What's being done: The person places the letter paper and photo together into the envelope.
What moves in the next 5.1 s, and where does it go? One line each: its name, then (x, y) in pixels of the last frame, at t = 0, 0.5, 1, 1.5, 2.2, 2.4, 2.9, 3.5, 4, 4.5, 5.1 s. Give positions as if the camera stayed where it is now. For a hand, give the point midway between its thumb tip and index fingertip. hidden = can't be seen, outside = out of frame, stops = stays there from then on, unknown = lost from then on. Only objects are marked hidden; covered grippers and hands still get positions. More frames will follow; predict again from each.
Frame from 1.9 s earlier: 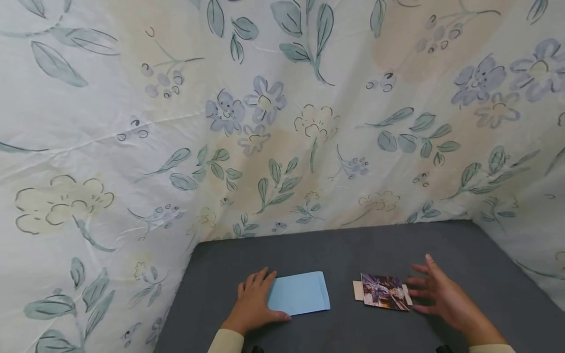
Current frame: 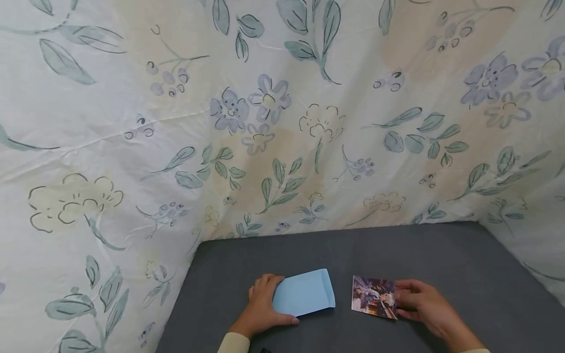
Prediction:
colorful photo: (374, 297) (367, 300) (366, 298) (361, 289) (353, 287) (350, 289) (347, 289) (341, 290) (337, 290) (334, 290) (333, 292)
right hand: (396, 290) (389, 293) (388, 293) (382, 286) (372, 280) (369, 281) (366, 281) (357, 282) (351, 282) (346, 284) (341, 285)

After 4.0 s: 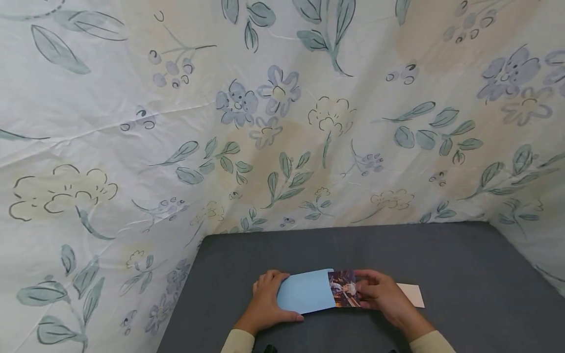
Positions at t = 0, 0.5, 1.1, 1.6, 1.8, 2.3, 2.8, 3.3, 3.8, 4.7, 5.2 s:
colorful photo: (343, 288) (339, 289) (338, 291) (336, 291) (335, 291) (333, 289) (331, 288) hidden hidden hidden hidden
right hand: (357, 281) (352, 282) (347, 284) (342, 286) (340, 287) (337, 287) (332, 286) (331, 287) (332, 285) (354, 279) (371, 275)

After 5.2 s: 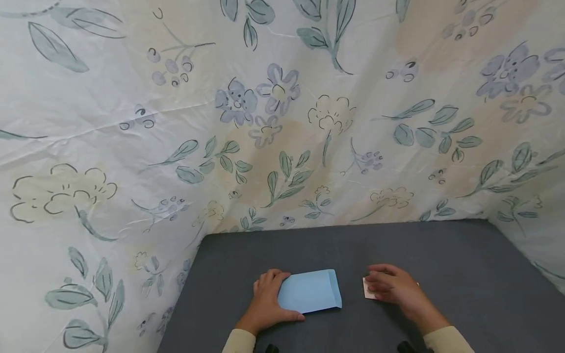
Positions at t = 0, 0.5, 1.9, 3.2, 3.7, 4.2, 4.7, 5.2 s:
folded pale pink letter paper: (369, 288) (369, 288) (369, 288) (368, 290) (367, 294) (361, 300) (371, 288) (362, 284)
right hand: (373, 272) (391, 269) (427, 279) (402, 283) (396, 288) (393, 293) (398, 284) (391, 285)

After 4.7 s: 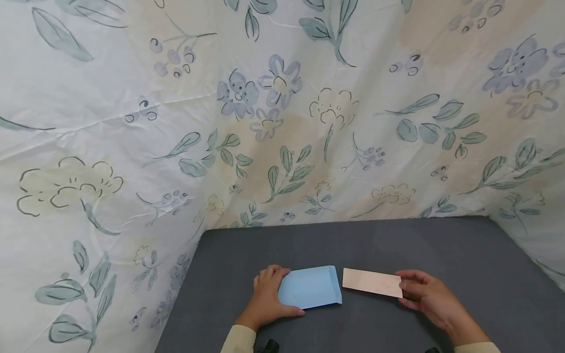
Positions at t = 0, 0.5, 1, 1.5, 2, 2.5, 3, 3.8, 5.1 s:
folded pale pink letter paper: (373, 282) (366, 282) (362, 283) (358, 285) (357, 285) (356, 285) (355, 288) (352, 287) (348, 287)
right hand: (398, 281) (392, 282) (386, 282) (381, 284) (380, 283) (378, 283) (375, 285) (370, 282) (364, 282)

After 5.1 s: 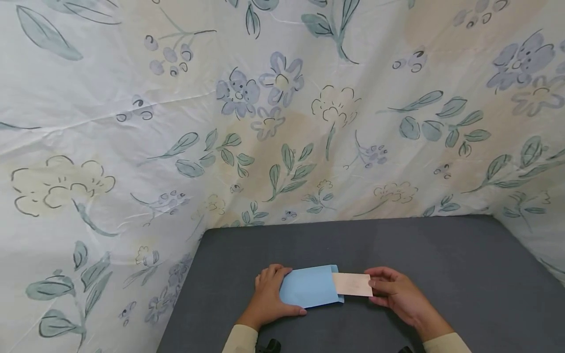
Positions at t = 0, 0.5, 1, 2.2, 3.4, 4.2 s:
folded pale pink letter paper: (351, 284) (350, 285) (350, 284) (346, 289) (345, 282) (340, 288)
right hand: (367, 279) (365, 280) (363, 278) (356, 283) (351, 276) (343, 282)

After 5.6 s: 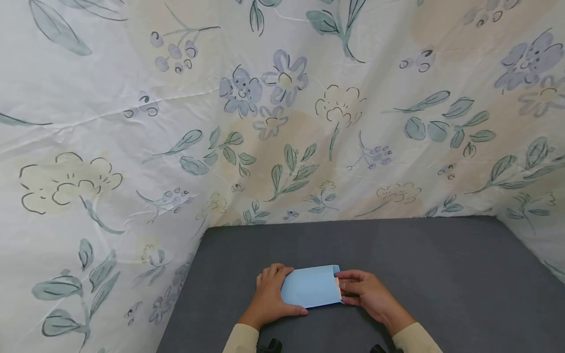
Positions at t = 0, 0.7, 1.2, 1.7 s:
right hand: (338, 281) (335, 285) (352, 282) (360, 283)

